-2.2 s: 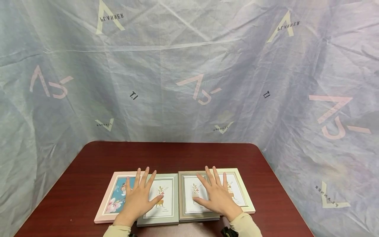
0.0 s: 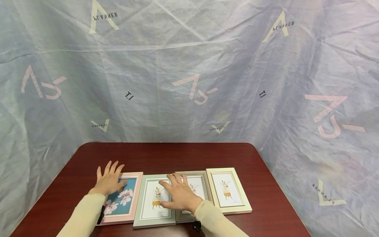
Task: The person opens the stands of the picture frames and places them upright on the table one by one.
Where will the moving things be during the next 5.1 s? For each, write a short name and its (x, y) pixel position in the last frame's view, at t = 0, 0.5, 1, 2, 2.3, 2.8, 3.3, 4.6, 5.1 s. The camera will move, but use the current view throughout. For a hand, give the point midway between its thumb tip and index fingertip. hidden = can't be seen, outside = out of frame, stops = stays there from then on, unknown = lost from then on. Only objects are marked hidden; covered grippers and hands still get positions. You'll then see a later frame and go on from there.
pink picture frame: (117, 197) (117, 197) (117, 196) (115, 197) (115, 196) (114, 195) (114, 187) (157, 178) (166, 179)
left hand: (125, 174) (122, 176) (122, 176) (118, 171) (116, 169) (114, 169) (115, 161) (160, 152) (171, 156)
right hand: (160, 193) (155, 198) (155, 198) (169, 189) (175, 186) (181, 184) (187, 180) unknown

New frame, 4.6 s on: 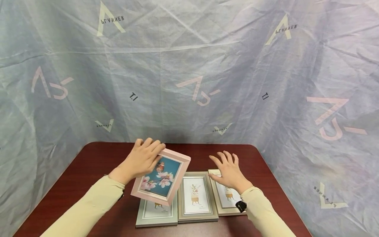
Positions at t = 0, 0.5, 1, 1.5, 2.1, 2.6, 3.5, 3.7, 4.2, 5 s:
pink picture frame: (161, 176) (170, 177) (166, 180) (166, 172) (168, 169) (172, 169) (178, 172) (180, 172) stops
left hand: (163, 152) (174, 156) (174, 158) (171, 162) (164, 167) (163, 169) (168, 170) (170, 171) stops

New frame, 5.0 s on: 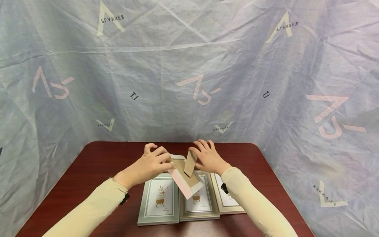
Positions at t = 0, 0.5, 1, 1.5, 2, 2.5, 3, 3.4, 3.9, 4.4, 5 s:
pink picture frame: (182, 172) (180, 173) (181, 173) (181, 173) (178, 172) (172, 170) (170, 168) (170, 170) (168, 172) stops
left hand: (172, 171) (170, 171) (171, 171) (171, 171) (171, 169) (167, 166) (165, 164) (164, 159) (163, 154) (162, 150) (161, 150)
right hand: (193, 156) (195, 154) (196, 154) (196, 154) (201, 154) (213, 155) (223, 159) (221, 161) (216, 164) (208, 171) (196, 175)

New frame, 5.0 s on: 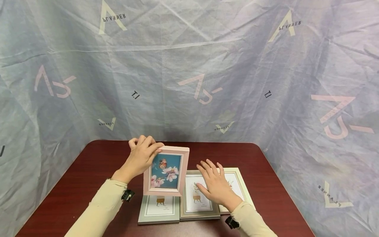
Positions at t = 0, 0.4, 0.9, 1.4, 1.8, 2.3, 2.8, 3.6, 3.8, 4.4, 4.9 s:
pink picture frame: (166, 171) (166, 171) (161, 170) (137, 169) (116, 178) (99, 189) (98, 195) stops
left hand: (162, 150) (163, 149) (156, 147) (130, 147) (105, 157) (84, 171) (84, 177) (81, 174) (81, 175) (81, 173) (93, 170)
right hand: (197, 175) (187, 175) (180, 174) (158, 171) (139, 176) (124, 186) (123, 191) (122, 190) (122, 190) (122, 190) (136, 189)

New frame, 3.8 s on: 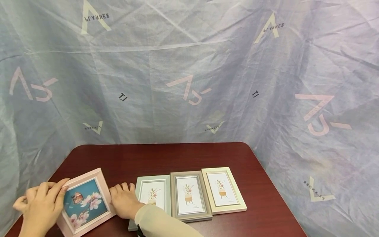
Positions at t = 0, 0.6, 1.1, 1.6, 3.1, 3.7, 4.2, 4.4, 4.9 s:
left hand: (64, 184) (64, 183) (78, 178) (105, 181) (165, 192) (162, 175) (160, 171) (160, 173) (159, 179)
right hand: (111, 197) (111, 197) (125, 195) (152, 188) (201, 185) (190, 179) (184, 177) (183, 178) (182, 180)

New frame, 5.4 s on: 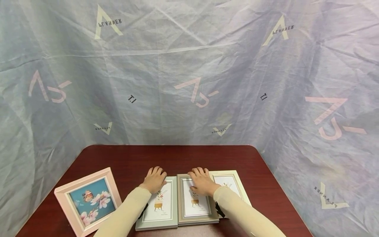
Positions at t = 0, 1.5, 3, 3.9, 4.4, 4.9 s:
pale green picture frame: (158, 201) (159, 193) (159, 186) (166, 175) stops
left hand: (166, 180) (166, 168) (166, 164) (174, 155) (175, 157) (177, 162)
right hand: (189, 181) (196, 174) (200, 174) (206, 164) stops

